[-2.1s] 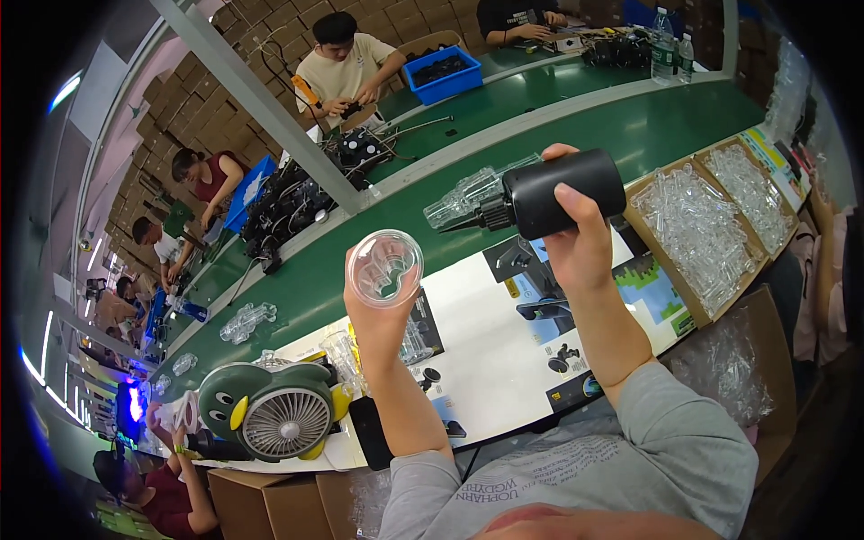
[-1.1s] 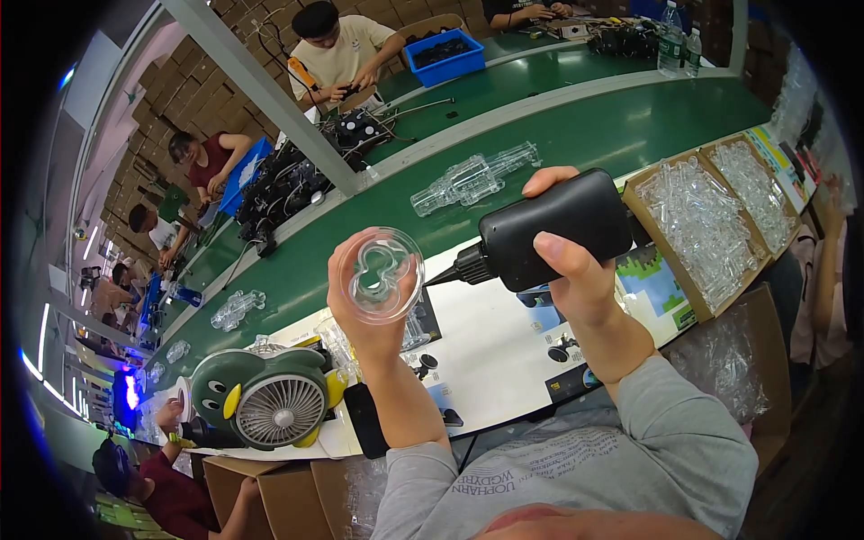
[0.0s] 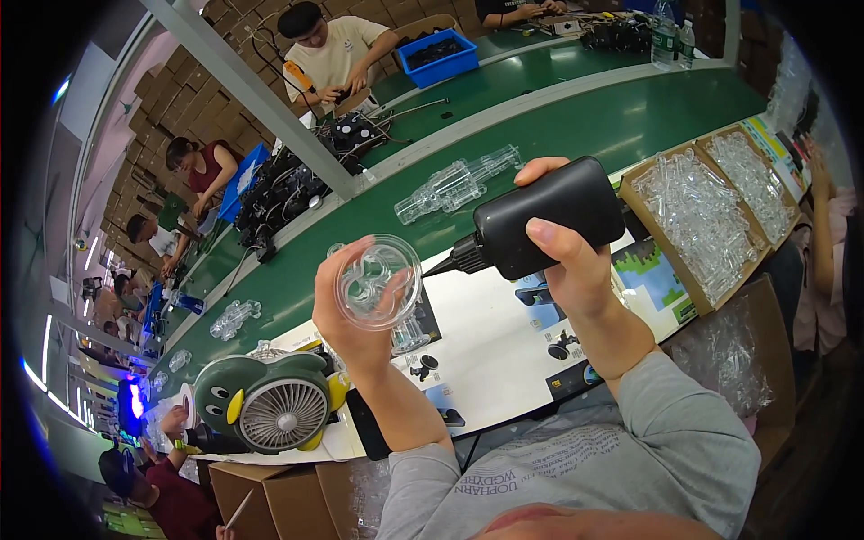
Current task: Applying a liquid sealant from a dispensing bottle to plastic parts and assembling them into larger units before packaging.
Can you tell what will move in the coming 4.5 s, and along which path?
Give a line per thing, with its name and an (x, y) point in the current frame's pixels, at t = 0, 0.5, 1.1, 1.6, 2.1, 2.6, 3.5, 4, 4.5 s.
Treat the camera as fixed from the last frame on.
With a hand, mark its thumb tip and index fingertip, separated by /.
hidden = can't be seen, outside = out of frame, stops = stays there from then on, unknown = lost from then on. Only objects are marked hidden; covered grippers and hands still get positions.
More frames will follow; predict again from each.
black sealant dispensing bottle: (541, 219) (545, 218) (550, 214) (550, 215) (551, 211) (548, 213) (557, 210) (551, 211) (548, 215)
left hand: (406, 270)/(363, 246) (412, 272)/(364, 249) (409, 266)/(345, 243) (413, 266)/(346, 252) (412, 272)/(353, 232) (410, 268)/(353, 244) (404, 286)/(347, 250) (378, 286)/(341, 244) (362, 295)/(348, 247)
right hand: (535, 229)/(526, 174) (538, 227)/(528, 172) (542, 224)/(534, 166) (543, 224)/(533, 169) (544, 220)/(534, 166) (538, 224)/(531, 169) (548, 218)/(540, 163) (543, 222)/(533, 168) (545, 222)/(531, 170)

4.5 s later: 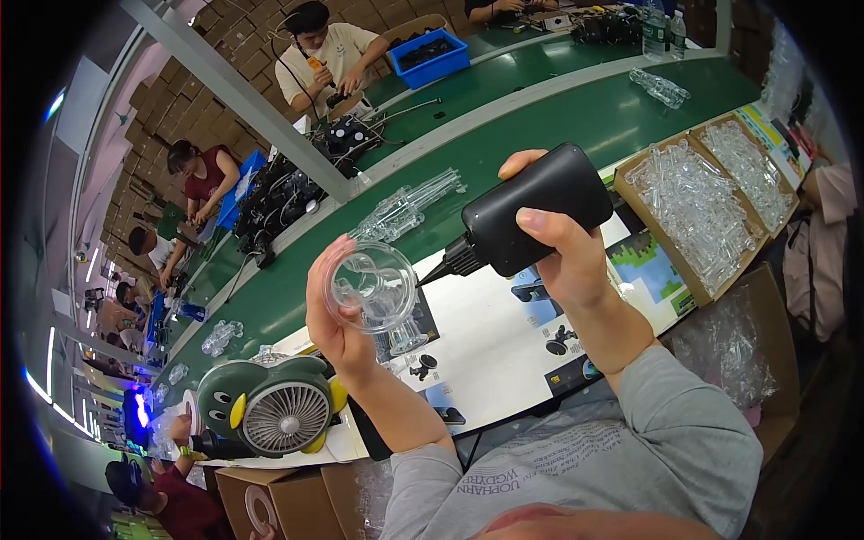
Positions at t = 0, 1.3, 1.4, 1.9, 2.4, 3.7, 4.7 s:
black sealant dispensing bottle: (532, 212) (496, 185) (463, 195) (436, 285) stops
clear flared plastic tube: (371, 288) (300, 283) (297, 273) (301, 262) (381, 241) (669, 95) (513, 62)
clear rocket-shaped plastic body: (659, 88) (659, 88) (659, 88) (659, 88) (659, 88) (635, 96) (467, 72)
left hand: (354, 298)/(339, 251) (294, 295)/(272, 262) (292, 290)/(265, 264) (309, 277)/(267, 264) (386, 259)/(341, 238) (356, 271)/(316, 243) (364, 233)/(371, 201)
right hand: (529, 219)/(514, 167) (480, 196)/(483, 149) (443, 216)/(442, 176) (441, 284)/(423, 287) (422, 295)/(392, 230) (656, 85)/(658, 93) (508, 77)/(507, 71)

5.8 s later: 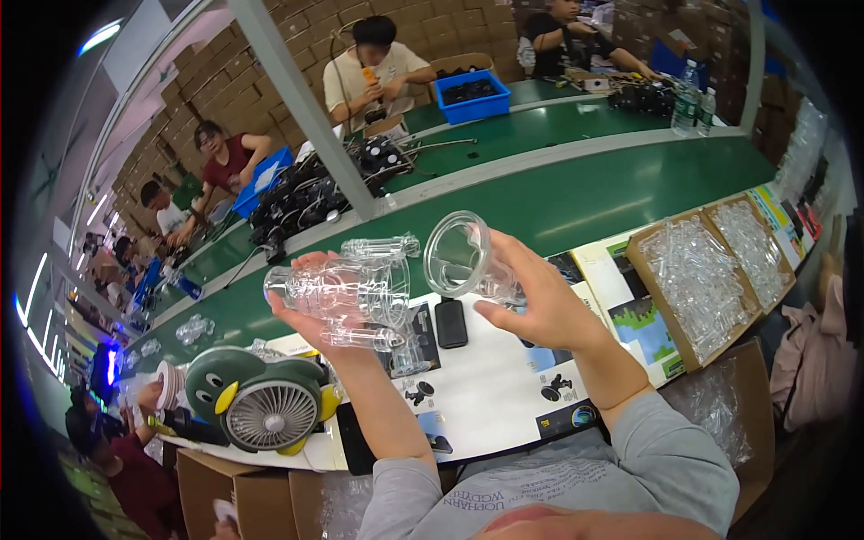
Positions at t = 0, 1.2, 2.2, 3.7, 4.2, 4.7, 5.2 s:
clear flared plastic tube: (473, 263) (452, 316) (428, 385) (376, 344) (419, 316) (558, 216) (552, 198)
clear rocket-shaped plastic body: (344, 290) (350, 308) (330, 418) (375, 364) (428, 320) (488, 212) (499, 213)
left hand: (272, 290)/(298, 260) (260, 326)/(279, 278) (270, 496)/(241, 412) (446, 374)/(351, 324) (464, 370)/(366, 285) outside/(231, 539) (274, 537)/outside
right hand: (484, 308)/(480, 233) (481, 340)/(451, 289) (459, 380)/(437, 354) (478, 371)/(446, 289) (456, 325)/(449, 272) (521, 221)/(485, 199) (519, 216)/(483, 204)

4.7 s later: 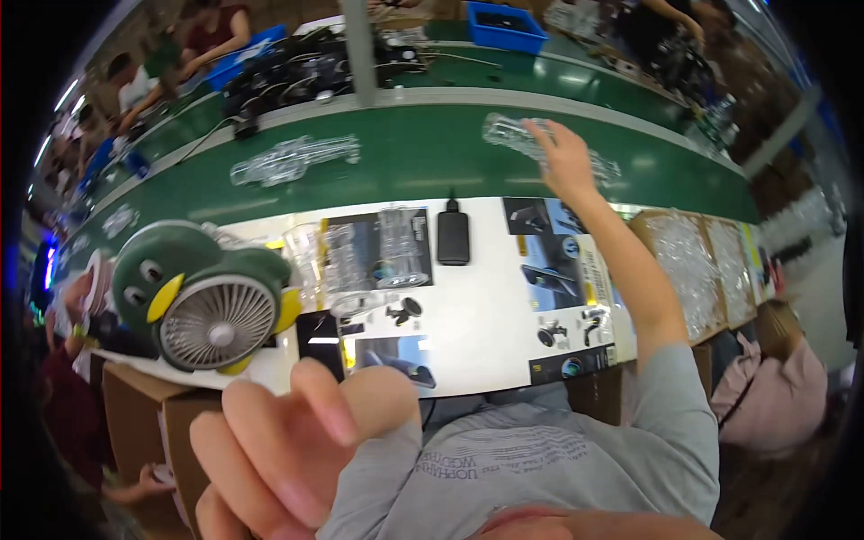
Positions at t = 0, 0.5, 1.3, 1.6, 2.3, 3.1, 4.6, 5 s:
clear flared plastic tube: (597, 167) (585, 149) (563, 157) stops
clear rocket-shaped plastic body: (524, 136) (523, 142) (506, 153) stops
bunch of clear flared plastic tubes: hidden hidden hidden hidden hidden hidden (296, 404) (330, 238)
left hand: outside outside outside outside (292, 433)/(289, 423) (301, 430)/(290, 417) (291, 442)/(270, 362) (350, 214)/(344, 209)
right hand: (552, 157)/(530, 122) (540, 153)/(512, 128) (515, 187)/(494, 155) (507, 299)/(485, 272) (501, 360)/(493, 349) unknown

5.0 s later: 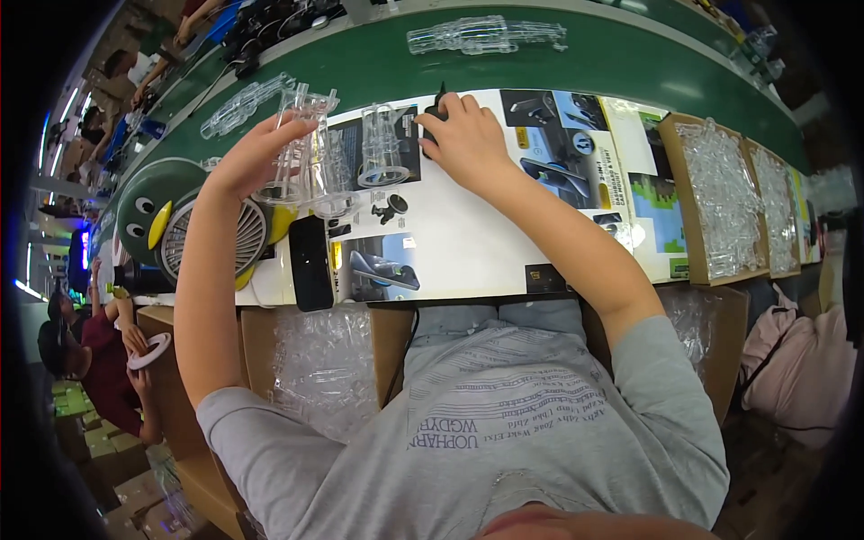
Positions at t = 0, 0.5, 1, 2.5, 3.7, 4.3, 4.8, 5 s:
black sealant dispensing bottle: (436, 121) (427, 109) hidden (642, 127) stops
bunch of clear flared plastic tubes: (302, 146) (306, 154) (329, 140) (349, 158) (373, 141) stops
clear flared plastic tube: (381, 146) (381, 146) (381, 146) (388, 143) (430, 142) stops
left hand: (309, 118)/(316, 117) (304, 120)/(310, 117) (331, 98)/(344, 96) (334, 228)/(322, 179) (356, 404)/(349, 380) (308, 378)/(310, 382) (310, 366)/(320, 367) (318, 355)/(324, 359)
right hand: (427, 145)/(419, 116) (430, 138)/(403, 96) (630, 125)/(630, 81) (394, 172)/(382, 123) (479, 177)/(470, 171) (486, 166)/(479, 161) stops

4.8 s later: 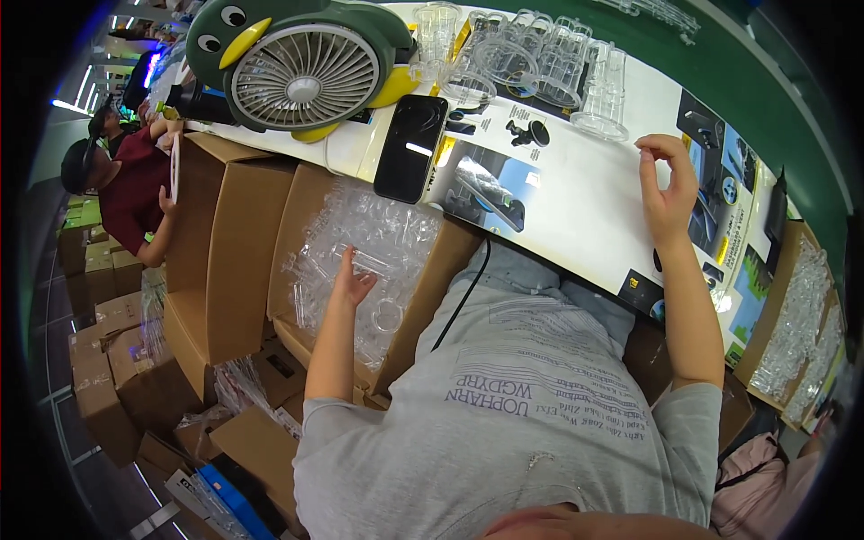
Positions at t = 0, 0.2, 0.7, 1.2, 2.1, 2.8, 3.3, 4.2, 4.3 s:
clear flared plastic tube: hidden hidden (396, 235) (319, 245) (644, 42) (646, 86) (623, 98) stops
clear flared plastic tube: hidden hidden hidden (297, 228) (703, 105) (683, 113) (663, 112) stops
left hand: (349, 245)/(356, 249) (362, 238)/(364, 242) (400, 247)/(397, 245) (279, 248)/(316, 230) (661, 56)/(638, 35) (644, 113)/(637, 78) (536, 284)/(546, 278) (342, 273)/(321, 256) (345, 280)/(320, 266)
right hand: (648, 151)/(645, 143) (649, 156)/(647, 150) (642, 156)/(641, 147) (643, 157)/(643, 147) (703, 132)/(721, 106) (670, 134)/(689, 114) (662, 137)/(672, 111) (693, 136)/(695, 120) (692, 135)/(694, 118)

